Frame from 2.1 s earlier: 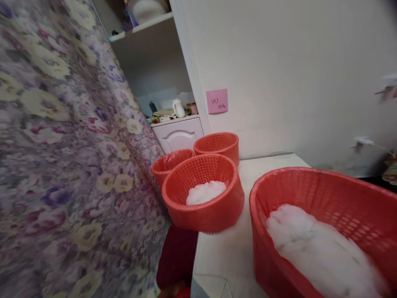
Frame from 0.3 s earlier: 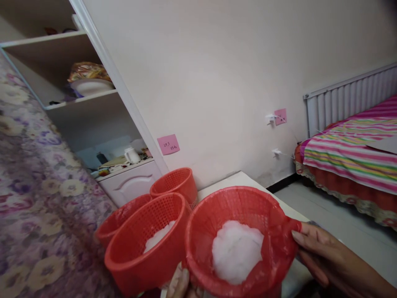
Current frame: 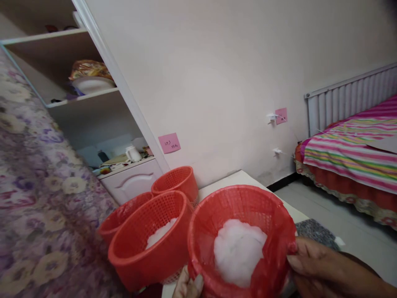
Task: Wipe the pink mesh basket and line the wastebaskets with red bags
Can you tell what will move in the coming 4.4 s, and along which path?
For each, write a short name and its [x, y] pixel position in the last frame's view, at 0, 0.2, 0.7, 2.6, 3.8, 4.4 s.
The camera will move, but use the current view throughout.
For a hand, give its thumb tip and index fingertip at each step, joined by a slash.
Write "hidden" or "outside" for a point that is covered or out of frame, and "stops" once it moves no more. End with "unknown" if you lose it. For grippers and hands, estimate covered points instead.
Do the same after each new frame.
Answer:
red plastic bag: [241, 240] [238, 244] [238, 232] [232, 213] [230, 208] [240, 207]
right hand: [288, 259]/[285, 278] [272, 242]/[273, 254] [275, 197]/[275, 198] [251, 165]/[251, 165] [260, 153]/[257, 153] [266, 162]/[264, 165]

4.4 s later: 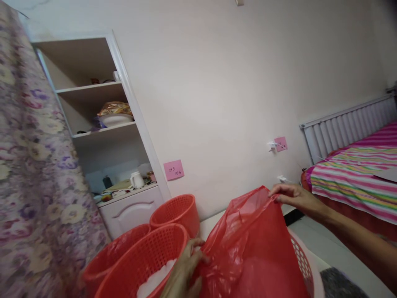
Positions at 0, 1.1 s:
left hand: [201, 283]/[209, 269] [215, 250]/[215, 242]

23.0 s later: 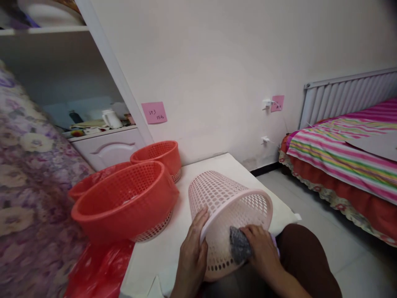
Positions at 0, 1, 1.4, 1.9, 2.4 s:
pink mesh basket: [226, 217] [227, 213] [234, 210] [243, 208] [244, 207]
gray cleaning cloth: [239, 244] [234, 217] hidden hidden hidden
left hand: [200, 239]/[207, 216] [206, 246]/[199, 226] [210, 241]/[206, 215] [227, 239]/[221, 215] [217, 229]/[219, 204]
right hand: [255, 252]/[240, 230] [239, 221]/[232, 204] unknown

